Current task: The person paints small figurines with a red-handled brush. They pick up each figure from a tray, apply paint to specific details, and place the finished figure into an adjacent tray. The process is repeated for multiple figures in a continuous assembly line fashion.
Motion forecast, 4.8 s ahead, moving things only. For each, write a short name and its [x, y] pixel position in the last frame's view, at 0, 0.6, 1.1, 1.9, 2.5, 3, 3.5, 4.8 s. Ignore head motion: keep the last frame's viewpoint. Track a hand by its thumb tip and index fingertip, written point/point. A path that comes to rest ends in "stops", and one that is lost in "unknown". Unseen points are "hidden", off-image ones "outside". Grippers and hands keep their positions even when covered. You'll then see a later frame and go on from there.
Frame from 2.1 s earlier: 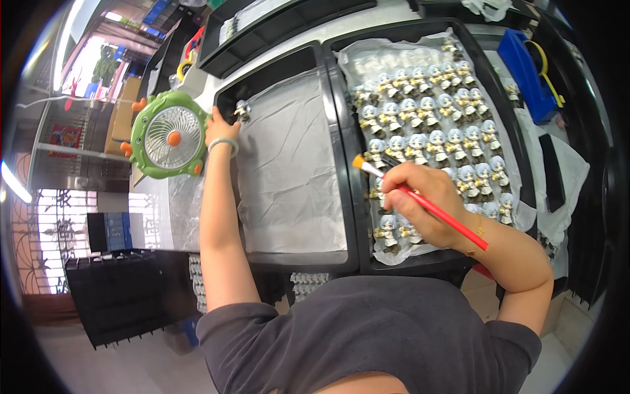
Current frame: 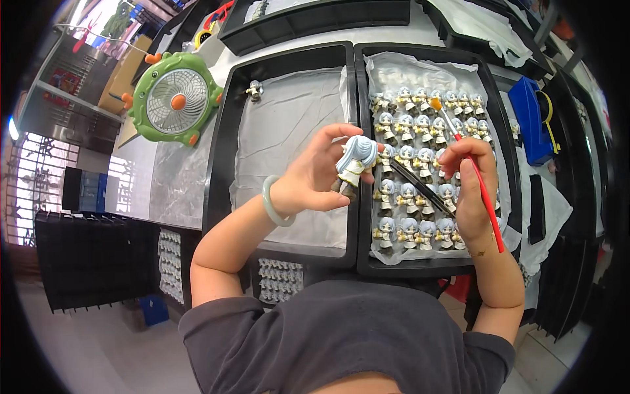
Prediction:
red-handled paintbrush: [474, 172] [467, 177] [465, 178] [454, 181] [453, 190] [441, 194] [426, 188] [414, 195]
blue-haired figurine: [354, 164] [354, 184] [352, 189] [268, 86] [268, 86] [264, 87] [262, 89] [270, 87]
left hand: [349, 206]/[360, 128] [359, 206]/[368, 156] [363, 210]/[362, 162] [270, 99]/[263, 77] [253, 92]/[255, 88] [250, 93]/[253, 88] [255, 103]/[254, 87] [276, 90]/[271, 73]
right hand: [464, 162]/[452, 145] [454, 166]/[443, 155] [454, 167]/[440, 159] [436, 168]/[427, 164] [429, 179]/[423, 173] [419, 181]/[417, 172] [410, 178]/[407, 170] [399, 188]/[396, 178]

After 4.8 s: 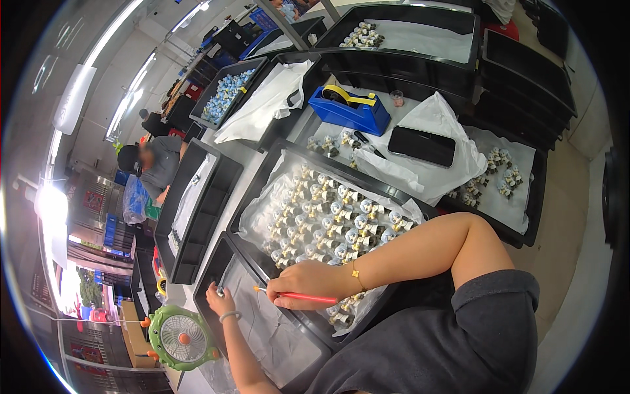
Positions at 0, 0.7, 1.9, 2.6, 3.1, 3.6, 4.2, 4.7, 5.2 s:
red-handled paintbrush: [296, 295] [309, 302] [306, 284] [301, 271] [300, 274] [307, 273] [308, 285] stops
blue-haired figurine: hidden hidden [249, 270] [265, 314] [273, 316] [231, 289] [226, 289] stops
blue-haired figurine: [273, 231] [273, 231] [273, 231] [273, 231] [273, 231] [273, 231] [273, 231] [274, 227] [255, 232]
left hand: [226, 290]/[214, 283] [270, 276]/[250, 267] [261, 280]/[238, 257] [284, 322]/[251, 301] [291, 326]/[260, 307] [243, 292]/[222, 284] [234, 295]/[217, 285] [280, 228]/[271, 220] [259, 235]/[246, 226]
right hand: [279, 305]/[278, 300] [290, 310]/[285, 305] [284, 294]/[281, 290] [291, 276]/[289, 273] [293, 278]/[291, 275] [296, 281]/[294, 279] [297, 294]/[291, 291] [289, 286]/[284, 283] [288, 290]/[284, 286]

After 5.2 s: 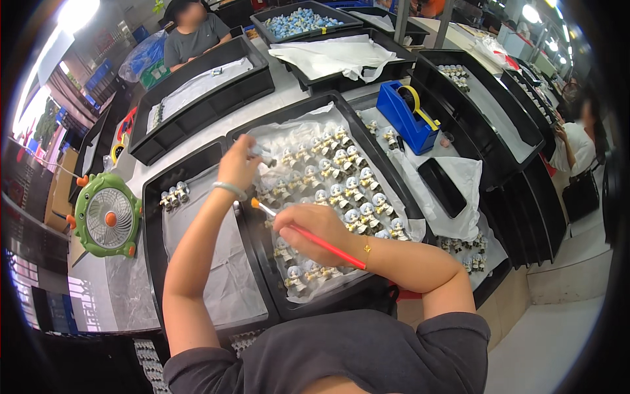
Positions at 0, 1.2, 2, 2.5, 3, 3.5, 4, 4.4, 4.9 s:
red-handled paintbrush: [308, 234] [314, 228] [297, 267] [303, 247] [296, 253] [289, 252] [292, 246] [291, 249] [298, 269]
blue-haired figurine: [262, 155] [225, 254] [249, 255] [187, 186] stops
left hand: [258, 160]/[251, 143] [245, 285]/[216, 231] [263, 270]/[242, 238] [193, 197]/[181, 176] [192, 199]/[183, 179] [190, 198]/[180, 177] [273, 180]/[272, 166] [283, 185]/[278, 180] [275, 174]/[273, 164]
right hand: [283, 233]/[281, 226] [298, 230]/[292, 224] [285, 266]/[279, 263] [278, 250]/[279, 248] [273, 257]/[276, 252] [268, 257]/[270, 250] [270, 246]/[267, 239] [270, 251]/[269, 244] [277, 269]/[273, 262]

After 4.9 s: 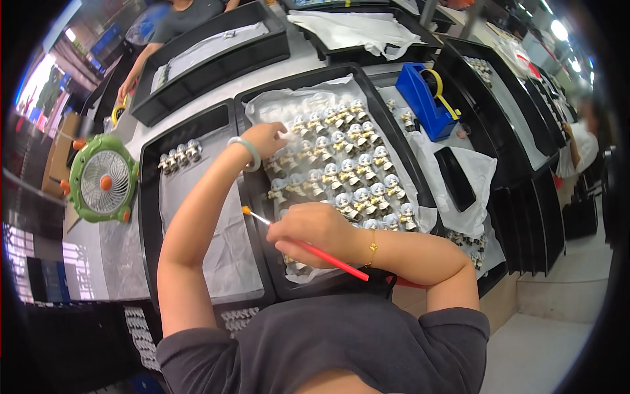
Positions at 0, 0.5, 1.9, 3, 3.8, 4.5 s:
red-handled paintbrush: [305, 246] [312, 232] [323, 209] [331, 216] [321, 231] [311, 227]
blue-haired figurine: [300, 127] [301, 120] [240, 220] [220, 179] [203, 145] [200, 146]
left hand: [285, 142]/[283, 131] [302, 123]/[296, 114] [264, 248]/[240, 189] [236, 194]/[221, 162] [210, 155]/[197, 132] [281, 123]/[282, 100]
right hand: [281, 245]/[278, 237] [286, 232]/[283, 224] [306, 210]/[297, 206] [303, 218]/[302, 219] [292, 230]/[291, 229] [289, 225]/[280, 217]

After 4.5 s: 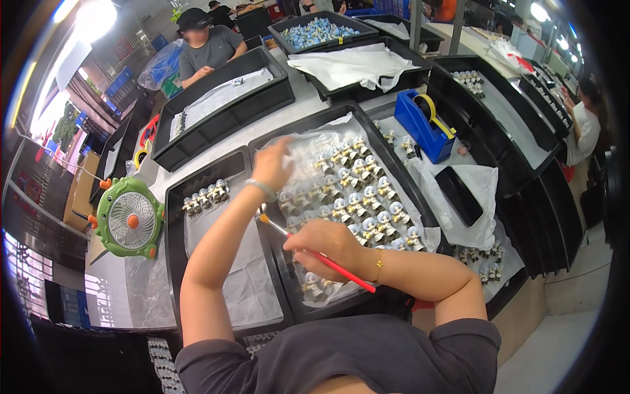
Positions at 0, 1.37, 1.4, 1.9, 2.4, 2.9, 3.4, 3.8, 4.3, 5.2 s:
red-handled paintbrush: [318, 255] [330, 231] [328, 232] [328, 234] [312, 254] [329, 248] [325, 252] [321, 256] [324, 250] [329, 241]
blue-haired figurine: [321, 164] [231, 245] [230, 248] [249, 255] [256, 257] [203, 184] [234, 183] [231, 184] stops
blue-haired figurine: [336, 157] [336, 157] [336, 157] [336, 157] [336, 157] [336, 157] [336, 157] [336, 157] [310, 176] [231, 241]
left hand: [290, 165]/[289, 144] [251, 271]/[229, 216] [253, 272]/[231, 219] [264, 274]/[249, 236] [273, 276]/[257, 237] [220, 194]/[201, 172] [240, 195]/[230, 174] [234, 193]/[224, 173] [333, 153]/[328, 146] [249, 263]/[235, 212]
right hand: [299, 255]/[290, 248] [316, 233]/[306, 229] [315, 233]/[305, 229] [315, 235]/[306, 231] [305, 262]/[291, 256] [309, 247]/[302, 247] [302, 254]/[298, 252] [298, 259]/[293, 255] [300, 249]/[292, 241] [314, 240]/[301, 235]

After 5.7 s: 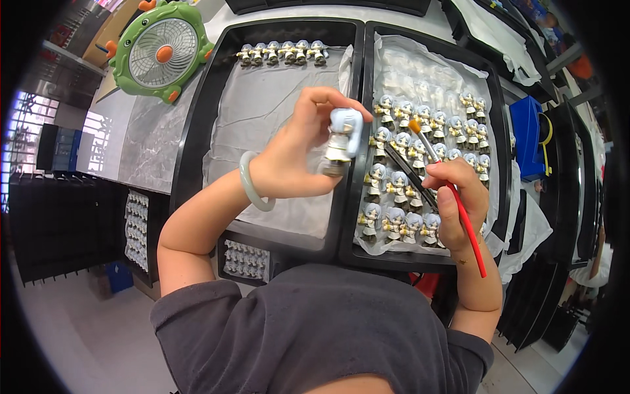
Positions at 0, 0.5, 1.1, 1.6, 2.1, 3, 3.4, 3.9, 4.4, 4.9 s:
red-handled paintbrush: [455, 195] [454, 193] [451, 200] [436, 202] [430, 211] [436, 202] [444, 195] [437, 212] [457, 203] [416, 220]
blue-haired figurine: [342, 140] [349, 149] [352, 153] [314, 47] [328, 52] [339, 54] stops
blue-haired figurine: [468, 103] [468, 103] [468, 103] [468, 103] [468, 103] [458, 96] [463, 91] [390, 122] [365, 156] [355, 165]
left hand: [338, 175]/[347, 99] [344, 177]/[350, 121] [347, 174]/[362, 126] [327, 67]/[316, 33] [325, 65]/[331, 40] [454, 97]/[442, 84] [453, 92]/[447, 76] [348, 127]/[366, 89] [346, 188]/[369, 119] [344, 179]/[351, 131]
right hand: [438, 187]/[432, 168] [438, 186]/[430, 168] [429, 190]/[424, 174] [415, 190]/[411, 176] [408, 197]/[409, 183] [422, 185]/[424, 172] [428, 177]/[430, 165] [416, 195]/[419, 184] [437, 189]/[436, 175] [398, 205]/[396, 200]

